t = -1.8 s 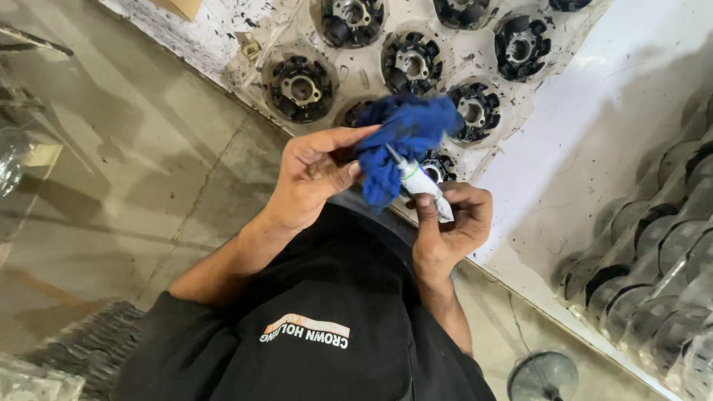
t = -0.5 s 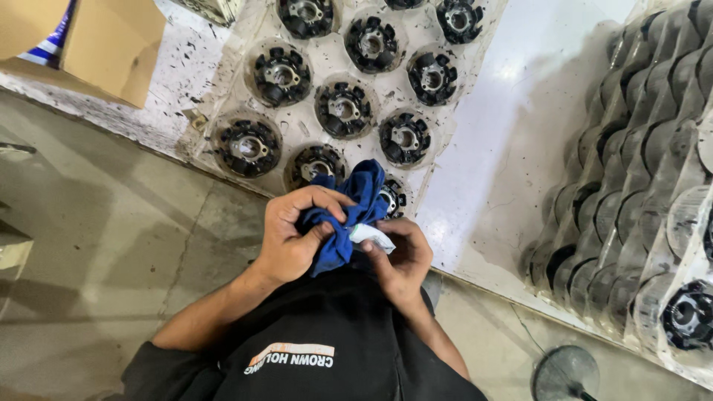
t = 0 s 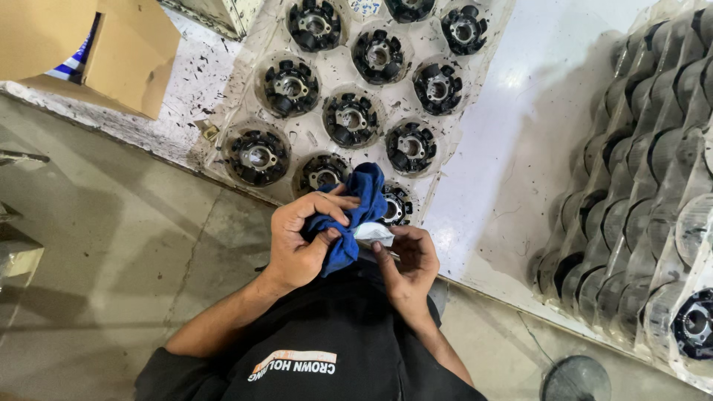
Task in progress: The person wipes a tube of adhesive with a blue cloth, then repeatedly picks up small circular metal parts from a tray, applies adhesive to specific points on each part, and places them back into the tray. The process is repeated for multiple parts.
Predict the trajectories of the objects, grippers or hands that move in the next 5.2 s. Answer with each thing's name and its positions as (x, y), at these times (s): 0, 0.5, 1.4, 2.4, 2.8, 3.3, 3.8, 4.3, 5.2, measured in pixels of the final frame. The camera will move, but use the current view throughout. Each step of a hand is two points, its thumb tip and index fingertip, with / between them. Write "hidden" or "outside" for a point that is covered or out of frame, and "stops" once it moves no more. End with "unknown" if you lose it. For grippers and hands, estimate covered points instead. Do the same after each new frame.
blue cloth: (350, 216) (349, 209) (386, 214) (360, 198) (365, 204) (361, 215) (382, 198) (395, 117) (347, 44)
white and blue adhesive tube: (372, 234) (374, 229) (426, 222) (386, 214) (387, 222) (388, 241) (396, 232) (416, 161) (374, 101)
left hand: (343, 224)/(340, 219) (343, 219)/(342, 212) (382, 248)/(383, 240) (353, 218)/(348, 207) (359, 222)/(354, 210) (358, 227)/(355, 217) (379, 197)/(378, 189) (393, 111)/(393, 102) (340, 39)/(336, 34)
right hand: (379, 247)/(393, 232) (398, 243)/(406, 237) (417, 229)/(433, 224) (414, 247)/(432, 232) (401, 258)/(413, 226) (388, 251)/(390, 243) (398, 252)/(390, 248) (408, 197)/(405, 193) (367, 146)/(366, 154)

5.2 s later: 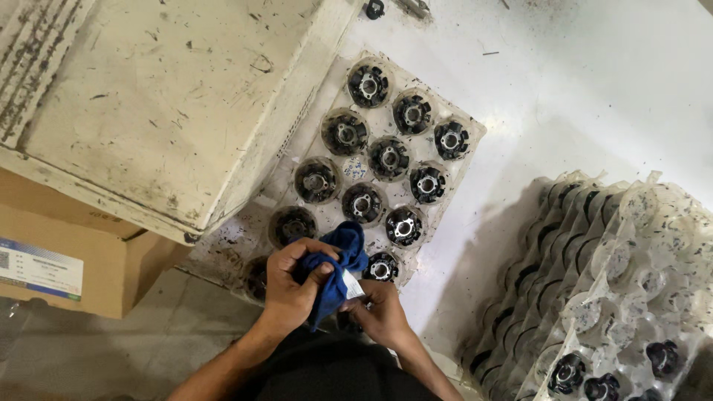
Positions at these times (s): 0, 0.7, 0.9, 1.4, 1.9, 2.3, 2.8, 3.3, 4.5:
blue cloth: (336, 267) (335, 265) (335, 270) (355, 305) (346, 359) (329, 368) (325, 371) (324, 356) (325, 361)
white and blue adhesive tube: (352, 286) (350, 282) (349, 292) (365, 318) (351, 359) (336, 365) (331, 368) (332, 360) (328, 384)
left hand: (332, 263)/(330, 258) (330, 259)/(328, 254) (333, 264)/(332, 260) (356, 300)/(356, 294) (344, 357)/(345, 347) (328, 363)/(330, 353) (324, 370)/(326, 361) (323, 349)/(325, 341) (331, 343)/(338, 338)
right hand: (345, 299)/(345, 307) (354, 286)/(356, 296) (341, 309)/(344, 312) (355, 324)/(356, 323) (346, 356)/(344, 350) (331, 361)/(332, 363) (325, 362)/(324, 360) (333, 364)/(330, 359) outside

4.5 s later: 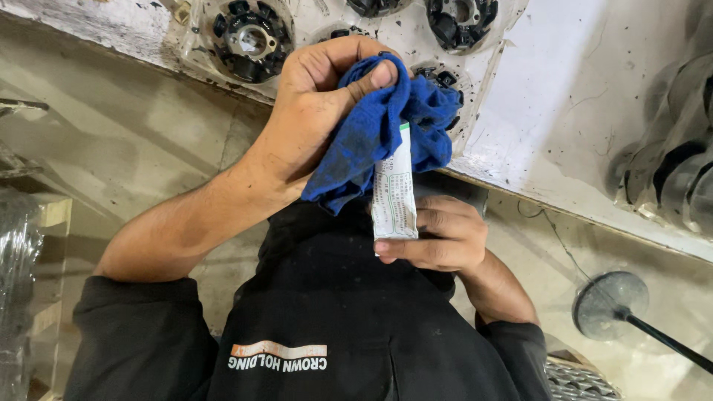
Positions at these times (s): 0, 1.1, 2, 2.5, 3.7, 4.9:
blue cloth: (379, 128) (421, 145) (409, 145) (405, 163) (412, 183) (408, 205)
white and blue adhesive tube: (393, 184) (425, 189) (413, 194) (418, 200) (411, 221) (423, 233)
left hand: (385, 73)/(398, 72) (428, 123)/(421, 118) (421, 112)/(415, 109) (421, 113)/(417, 117) (417, 141)/(414, 132) (381, 218)/(376, 191)
right hand: (382, 253)/(384, 244) (396, 210)/(381, 205) (407, 224)/(434, 201) (409, 233)/(396, 233) (394, 242)/(395, 251) (424, 260)/(429, 208)

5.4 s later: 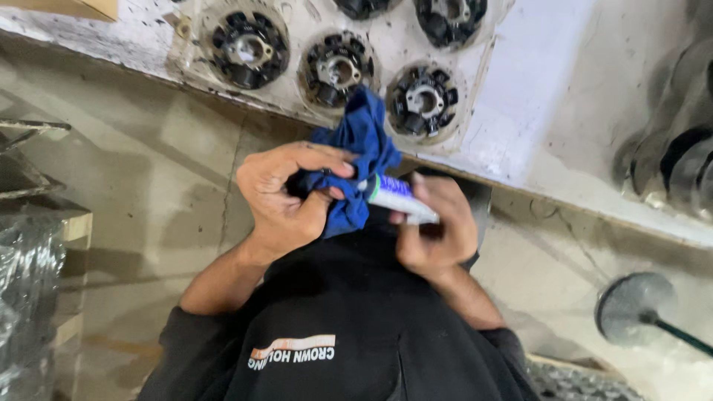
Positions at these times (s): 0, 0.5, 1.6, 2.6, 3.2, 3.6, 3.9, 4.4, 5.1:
blue cloth: (354, 158) (316, 180) outside outside stops
white and blue adhesive tube: (399, 197) (376, 202) (419, 162) outside outside outside outside outside outside
left hand: (325, 181)/(339, 167) (297, 182)/(311, 172) outside outside outside outside unknown
right hand: (400, 204)/(421, 184) (384, 202)/(396, 205) (444, 176)/(421, 150) outside outside outside outside outside outside

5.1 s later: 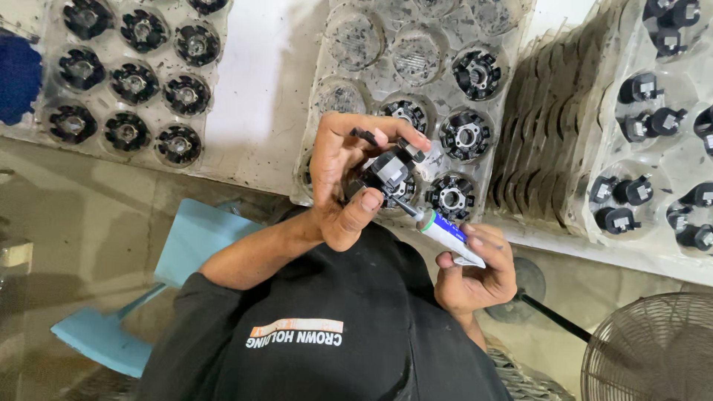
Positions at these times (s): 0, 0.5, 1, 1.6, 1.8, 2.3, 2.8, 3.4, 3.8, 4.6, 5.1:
white and blue adhesive tube: (448, 235) (439, 243) (442, 250) (451, 248) (457, 244) (451, 235) (454, 231) (496, 228) (490, 232) (432, 191) (327, 144)
round black metal stator: (384, 173) (388, 180) (388, 177) (379, 172) (381, 170) (384, 168) (391, 163) (332, 98) (355, 107) (345, 109) (345, 109)
left hand: (380, 192)/(375, 141) (384, 199)/(378, 149) (381, 195)/(379, 152) (339, 148)/(367, 129) (340, 140)/(380, 134) (346, 134)/(402, 137) (355, 124)/(424, 132) (304, 68)/(317, 71) (352, 82)/(332, 58) (219, 101)/(198, 77) (22, 70)/outside
right hand: (441, 247)/(472, 239) (442, 248)/(462, 255) (451, 258)/(463, 263) (453, 248)/(474, 260) (461, 249)/(485, 258) (455, 241)/(473, 249) (458, 238)/(473, 245) (496, 240)/(526, 240) (488, 240)/(518, 240) (432, 201)/(459, 192) (330, 154)/(357, 143)

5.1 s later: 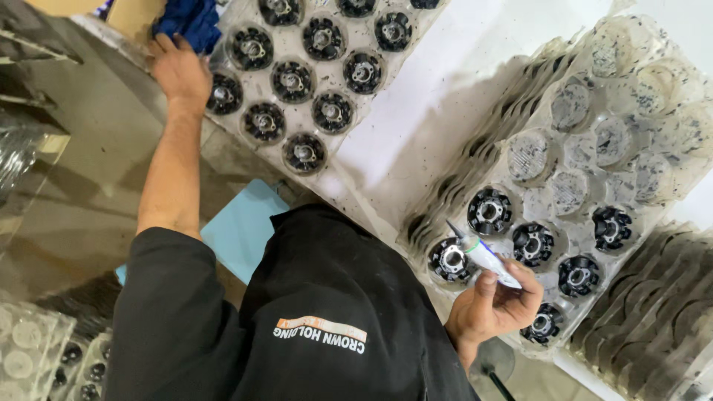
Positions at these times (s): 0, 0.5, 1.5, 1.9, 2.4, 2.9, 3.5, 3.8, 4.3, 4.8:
blue cloth: (189, 20) (189, 20) (197, 21) (198, 23) (195, 35) (195, 35) (195, 35) (195, 35) (196, 20) (195, 23)
white and blue adhesive tube: (486, 257) (442, 223) (407, 205) (405, 208) (422, 219) (472, 256) (502, 283) (477, 247) (444, 215) (424, 204)
left hand: (213, 43)/(169, 9) (202, 21)/(185, 16) (184, 35)/(185, 21) (176, 38)/(187, 18) (259, 67)/(244, 46) (392, 188)/(402, 173) (330, 132)/(326, 114) (219, 42)/(195, 30) (195, 12)/(184, 16) (203, 27)/(192, 24)
right hand: (490, 271)/(515, 271) (445, 231)/(466, 230) (406, 213)/(424, 207) (404, 217)/(421, 210) (428, 228)/(444, 220) (490, 273)/(490, 255) (520, 299)/(516, 282) (498, 262)/(493, 250) (463, 224)/(459, 213) (441, 210)/(439, 200)

